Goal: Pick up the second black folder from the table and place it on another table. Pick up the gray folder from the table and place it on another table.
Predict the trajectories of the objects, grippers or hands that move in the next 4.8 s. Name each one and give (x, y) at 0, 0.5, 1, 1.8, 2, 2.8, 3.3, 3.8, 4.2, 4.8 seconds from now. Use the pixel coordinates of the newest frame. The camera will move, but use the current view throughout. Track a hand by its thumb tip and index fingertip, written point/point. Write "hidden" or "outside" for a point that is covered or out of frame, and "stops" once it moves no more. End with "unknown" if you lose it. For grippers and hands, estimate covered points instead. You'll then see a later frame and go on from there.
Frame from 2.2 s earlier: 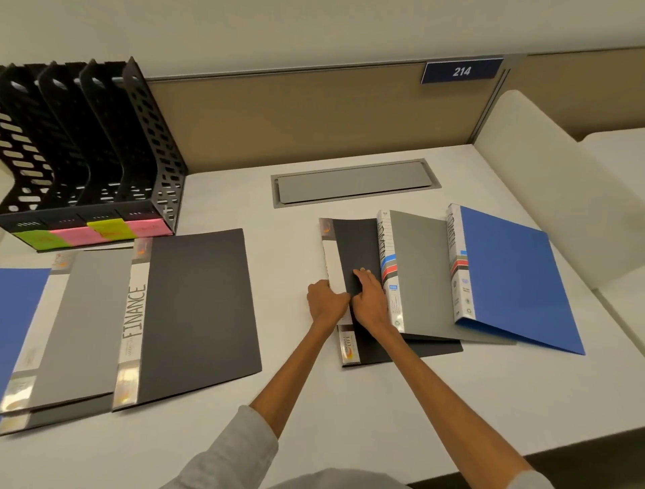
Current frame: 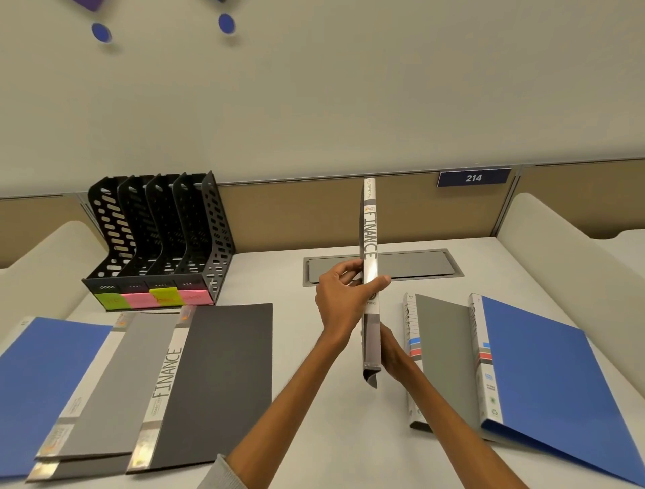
black FINANCE folder: (370, 277) (312, 293) (250, 334) (222, 368) (219, 369) (207, 374) stops
gray ADMIN folder: (445, 358) (445, 358) (445, 358) (445, 358) (445, 358) (445, 358) (445, 358) (440, 356) (443, 347) (422, 264)
left hand: (386, 277)/(363, 263) (279, 288)/(272, 273) (187, 331)/(186, 324) (166, 383)/(148, 359) (175, 382)/(168, 352) (287, 362)/(285, 341) (392, 369)/(373, 355) (439, 386)/(406, 370) (439, 371)/(415, 356) (427, 289)/(396, 269)
right hand: (368, 317)/(360, 328) (321, 316)/(333, 317) (256, 349)/(286, 344) (230, 385)/(257, 364) (235, 384)/(257, 366) (348, 363)/(357, 352) (435, 372)/(450, 360) (455, 390)/(464, 372) (455, 381)/(460, 364) (439, 320)/(435, 322)

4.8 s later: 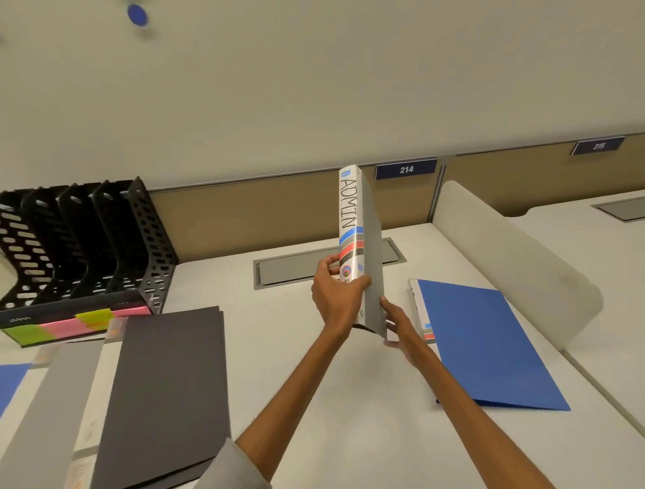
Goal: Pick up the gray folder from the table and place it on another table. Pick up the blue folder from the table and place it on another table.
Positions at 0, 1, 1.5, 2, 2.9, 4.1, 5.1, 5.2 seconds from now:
gray ADMIN folder: (363, 250) (359, 241) (328, 262) (268, 313) (238, 346) (249, 351) stops
blue ADMIN folder: (484, 343) (484, 343) (484, 343) (484, 343) (484, 343) (471, 339) (440, 328) (431, 317)
left hand: (368, 273)/(338, 257) (378, 255)/(340, 240) (324, 272)/(296, 261) (235, 333)/(224, 330) (220, 375)/(190, 347) (449, 364)/(417, 359) (411, 341)/(386, 328) (403, 333)/(378, 319)
right hand: (383, 301)/(381, 304) (368, 299)/(366, 310) (348, 300)/(355, 310) (297, 332)/(324, 329) (279, 356)/(303, 341) (481, 352)/(512, 349) (460, 352)/(497, 372) (449, 344)/(478, 362)

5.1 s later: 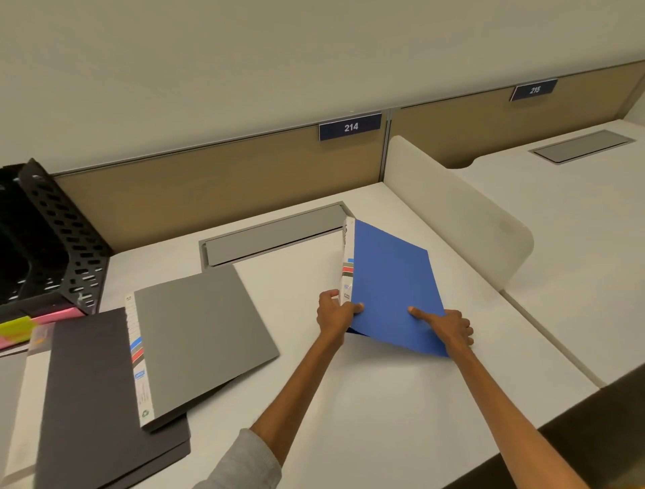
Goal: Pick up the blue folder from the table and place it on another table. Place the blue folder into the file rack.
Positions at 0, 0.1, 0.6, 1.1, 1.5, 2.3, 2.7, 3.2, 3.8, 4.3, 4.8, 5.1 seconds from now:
blue ADMIN folder: (393, 287) (384, 278) (312, 239) (271, 221) (238, 244) (225, 316) (221, 321) (227, 316) (233, 296) stops
left hand: (361, 306)/(338, 296) (352, 300)/(328, 289) (302, 239)/(289, 242) (263, 244)/(236, 237) (182, 279)/(171, 270) (166, 363)/(134, 363) (158, 371)/(144, 363) (148, 370)/(143, 367) (41, 428)/(38, 415) outside outside outside
right hand: (410, 308)/(445, 322) (399, 303)/(428, 315) (324, 281)/(339, 299) (285, 282)/(281, 285) (243, 282)/(254, 290) (234, 332)/(260, 308) (220, 351)/(243, 321) (219, 349)/(240, 324) (83, 385)/(94, 366) outside outside outside

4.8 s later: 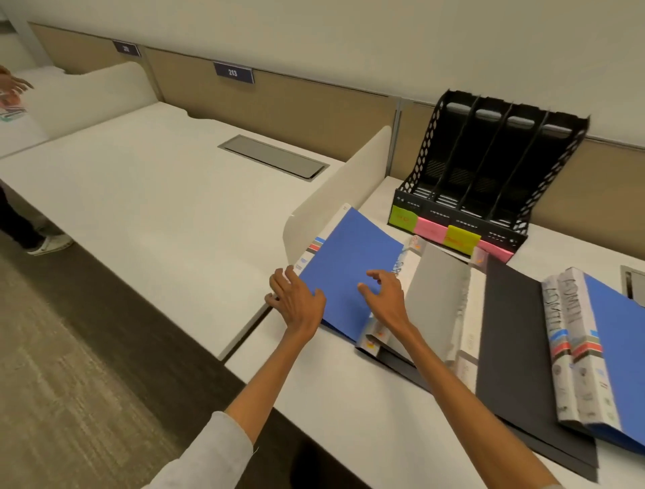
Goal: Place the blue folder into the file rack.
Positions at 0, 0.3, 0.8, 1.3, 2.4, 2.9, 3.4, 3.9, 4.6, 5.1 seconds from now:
blue HR folder: (348, 270) (341, 271) (344, 268) (358, 194) (441, 112) (434, 124) (426, 126) (428, 124) (426, 128) (425, 132)
left hand: (317, 293)/(291, 274) (312, 285)/(287, 281) (313, 268)/(305, 266) (335, 233)/(323, 217) (426, 180)/(402, 167) (423, 185)/(406, 171) (404, 189)/(399, 178) (406, 189)/(389, 194) (419, 185)/(397, 177) (412, 188)/(401, 182)
right hand: (361, 288)/(367, 277) (334, 284)/(345, 272) (333, 262)/(346, 256) (359, 186)/(369, 187) (415, 93)/(462, 67) (412, 117)/(453, 80) (410, 91)/(445, 50) (412, 85)/(442, 62) (418, 81)/(439, 79) (422, 60)/(423, 65)

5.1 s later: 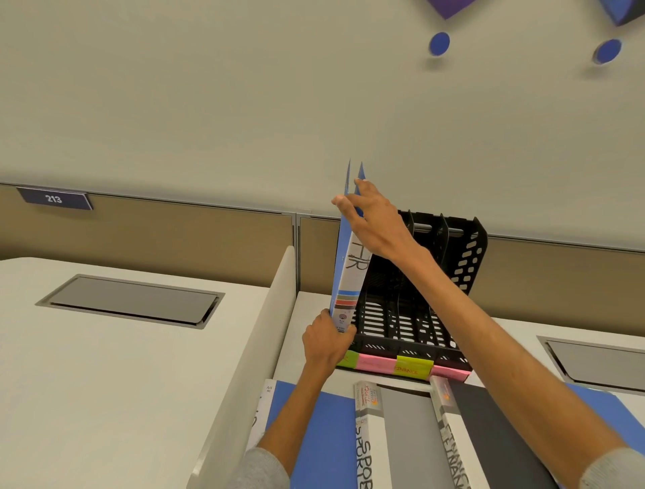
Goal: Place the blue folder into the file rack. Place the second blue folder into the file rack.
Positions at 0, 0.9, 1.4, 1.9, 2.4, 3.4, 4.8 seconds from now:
blue HR folder: (351, 260) (342, 279) stops
blue HR folder: (317, 439) (317, 439) (317, 439) (317, 439) (303, 427) (318, 350) (367, 252)
left hand: (352, 324)/(333, 314) (358, 337)/(326, 321) (328, 400)/(294, 373) outside/(271, 463) outside outside (403, 347)/(364, 322)
right hand: (340, 198)/(335, 197) (331, 231)/(320, 230) (376, 276)/(376, 264) (320, 436)/(317, 430) outside (339, 400)/(339, 371) (384, 194)/(381, 204)

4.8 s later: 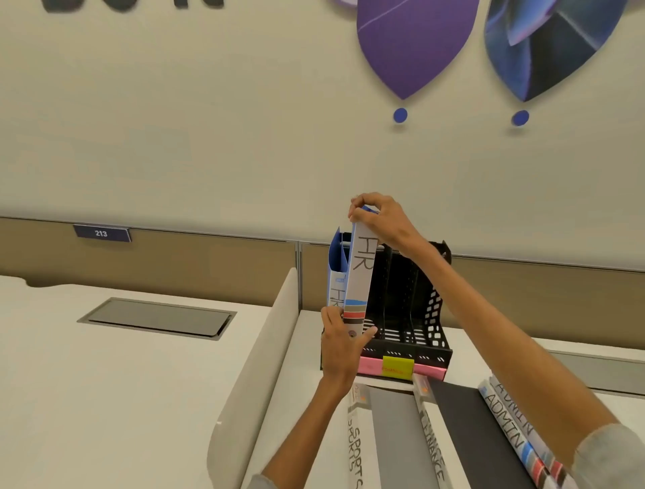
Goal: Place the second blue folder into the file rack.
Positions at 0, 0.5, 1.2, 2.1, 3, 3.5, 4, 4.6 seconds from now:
blue HR folder: (360, 272) (358, 280) (354, 274) (356, 268) (353, 268) (353, 272) (350, 272) (349, 285)
left hand: (375, 325)/(347, 307) (356, 338)/(326, 314) (362, 327)/(328, 309) (354, 320)/(327, 311) (354, 318)/(326, 307) (357, 329)/(327, 311) (360, 338)/(328, 312) (348, 356)/(328, 329)
right hand: (353, 211)/(352, 218) (351, 216)/(353, 224) (349, 211)/(340, 224) (354, 219)/(349, 227) (349, 219)/(342, 227) (343, 217)/(336, 233) (346, 209)/(329, 230) (353, 245)/(352, 235)

